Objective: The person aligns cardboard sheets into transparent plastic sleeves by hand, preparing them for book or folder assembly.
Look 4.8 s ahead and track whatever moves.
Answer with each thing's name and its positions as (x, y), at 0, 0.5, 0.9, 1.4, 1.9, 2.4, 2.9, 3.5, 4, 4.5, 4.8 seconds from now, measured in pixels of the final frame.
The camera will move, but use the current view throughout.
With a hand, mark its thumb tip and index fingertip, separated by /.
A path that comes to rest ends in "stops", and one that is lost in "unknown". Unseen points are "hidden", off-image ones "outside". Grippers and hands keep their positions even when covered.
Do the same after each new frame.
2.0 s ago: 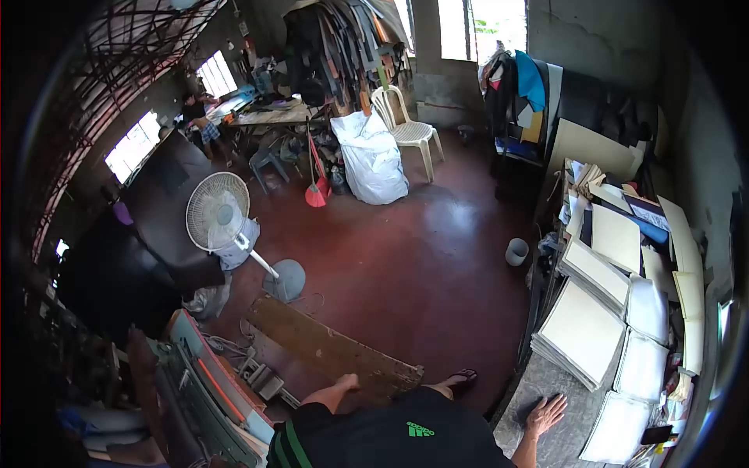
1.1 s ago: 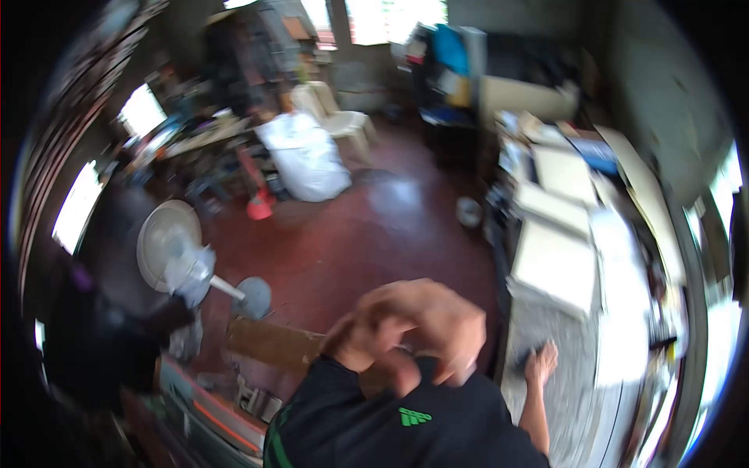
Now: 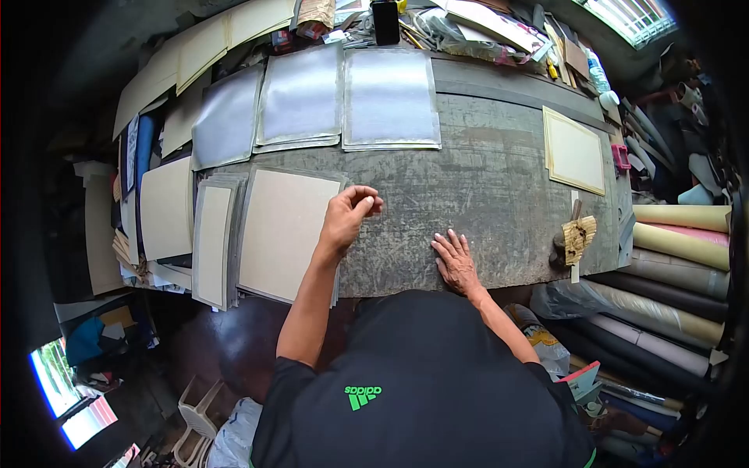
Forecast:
purple cover sheet with silvery backing: (390, 99) (390, 99) (387, 96) (420, 61) (457, 100) (433, 230) (437, 224) stops
beige cardboard sheet: (575, 151) (575, 151) (575, 151) (575, 151) (575, 151) (575, 151) (575, 151) (576, 153) (603, 127) (598, 125) (650, 140)
left hand: (372, 200)/(377, 196) (370, 163)/(368, 150) (367, 161)/(365, 148) (371, 146)/(362, 127) (393, 131)/(404, 136) (389, 224)/(387, 219) (390, 233)/(388, 226) (382, 254)/(369, 243) (402, 243)/(393, 229) (406, 248)/(400, 235) (437, 233)/(431, 219)
right hand: (438, 262)/(433, 243) (378, 146)/(378, 137) (372, 143)/(372, 133) (447, 36)/(451, 38) (469, 159)/(465, 149) (498, 255)/(503, 239) (559, 179)/(561, 168) (559, 176)/(552, 161) (623, 163)/(621, 147) (608, 152)/(607, 141) (676, 174)/(683, 162)

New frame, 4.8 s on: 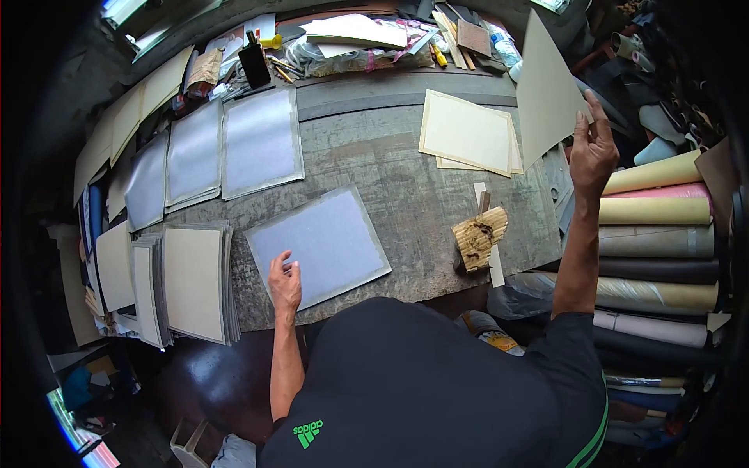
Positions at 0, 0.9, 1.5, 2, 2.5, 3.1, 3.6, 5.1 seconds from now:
beige cardboard sheet: (548, 91) (311, 254) stops
left hand: (296, 264)/(289, 252) (258, 260)/(255, 251) (258, 274)/(256, 265) (261, 271)/(260, 267) stops
right hand: (579, 116)/(585, 96) (371, 233)/(372, 222) (373, 232)/(375, 227) (371, 231)/(373, 226) (371, 230)/(373, 225) (372, 230)/(376, 225) (371, 230)/(373, 226) (334, 219)/(340, 191)

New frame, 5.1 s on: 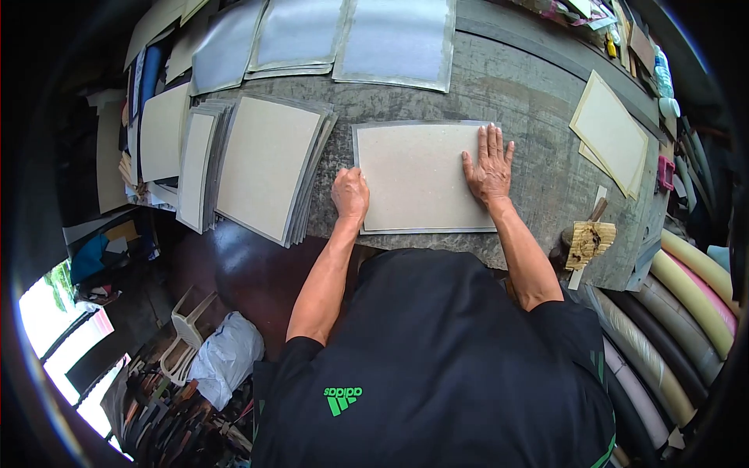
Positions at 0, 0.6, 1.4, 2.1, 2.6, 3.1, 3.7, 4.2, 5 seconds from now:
left hand: (361, 175)/(359, 172) (360, 175)/(358, 176) (412, 157)/(410, 128) (377, 149)/(369, 120) (426, 206)/(423, 176) (408, 157)/(399, 126) (400, 154)/(392, 126) (412, 181)/(412, 153) (407, 122)/(406, 112)
right hand: (466, 153)/(484, 127) (466, 191)/(484, 166) (463, 149)/(481, 122) (361, 246)/(364, 213) (458, 230)/(482, 215) (446, 148)/(459, 120) (427, 191)/(442, 163) (473, 197)/(492, 175) (503, 251)/(520, 238)

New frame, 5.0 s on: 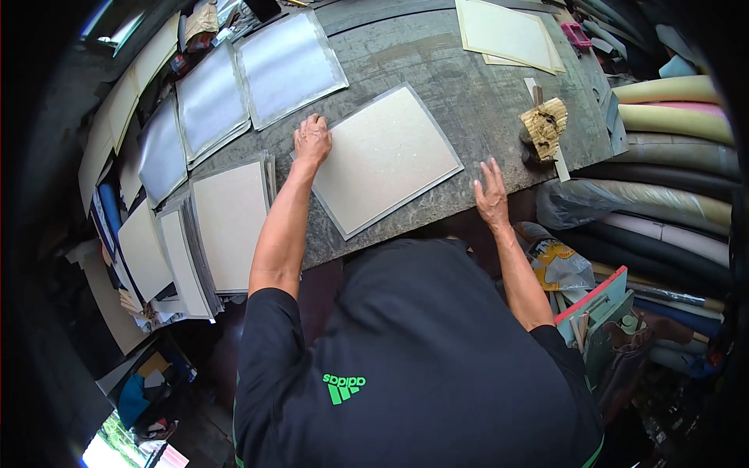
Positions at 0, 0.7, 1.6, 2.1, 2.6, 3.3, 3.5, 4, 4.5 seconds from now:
purple cover sheet with silvery backing: (380, 159) (380, 96) (368, 144) (366, 140) (365, 139) (366, 141) (362, 142) stops
left hand: (330, 127)/(325, 121) (327, 117)/(332, 115) (369, 223)/(338, 200) (354, 176)/(338, 158) (353, 179)/(336, 158) (357, 127)/(336, 103) (317, 139)/(294, 121) (314, 138)/(295, 120) (326, 188)/(314, 159)
right hand: (477, 183)/(483, 162) (469, 190)/(476, 170) (435, 182)/(439, 150) (372, 193)/(358, 171) (347, 127)/(340, 103) (392, 96)/(390, 75) (391, 96)/(389, 74) (333, 236)/(315, 214) (347, 232)/(329, 214)

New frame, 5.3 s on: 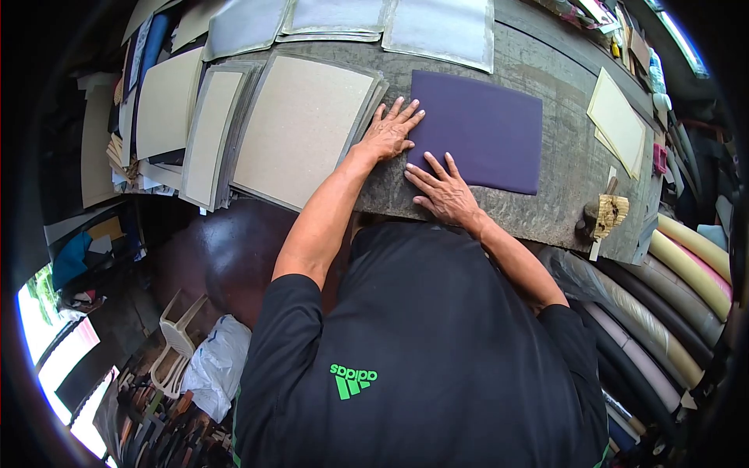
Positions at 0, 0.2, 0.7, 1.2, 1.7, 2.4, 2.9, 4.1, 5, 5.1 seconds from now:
right hand: (417, 199)/(410, 173) (429, 205)/(423, 179) (439, 206)/(430, 180) (431, 197)/(416, 176) (421, 197)/(407, 177) unknown

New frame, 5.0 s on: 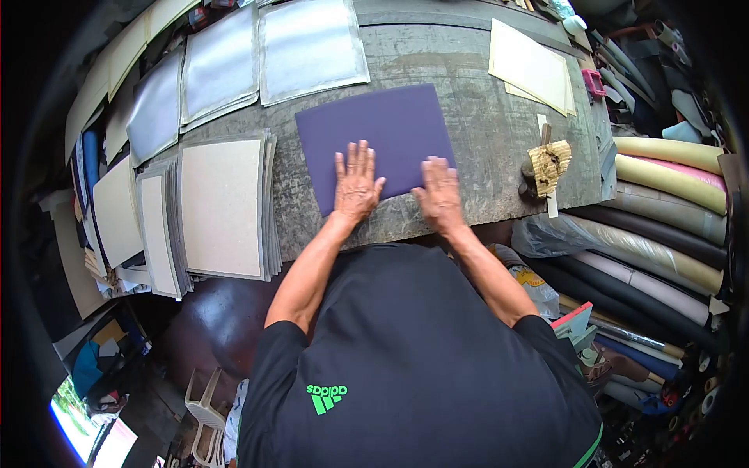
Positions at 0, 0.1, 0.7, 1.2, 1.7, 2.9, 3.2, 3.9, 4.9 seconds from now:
purple cover sheet with silvery backing: (374, 146) (376, 146) (380, 150) (375, 147) (377, 148) (188, 183) (230, 205) stops
beige cardboard sheet: hidden hidden hidden hidden hidden (187, 176) (230, 205) stops
left hand: (383, 179)/(370, 149) (393, 179)/(389, 151) (334, 121)/(318, 100) (375, 183)/(351, 156) (346, 125)/(332, 101) (180, 257)/(180, 257) (264, 231)/(257, 230) (303, 174)/(294, 158) (300, 113)/(275, 100)
right hand: (416, 191)/(429, 162) (385, 194)/(388, 162) (349, 135)/(344, 109) (399, 167)/(406, 138) (454, 179)/(459, 157) unknown

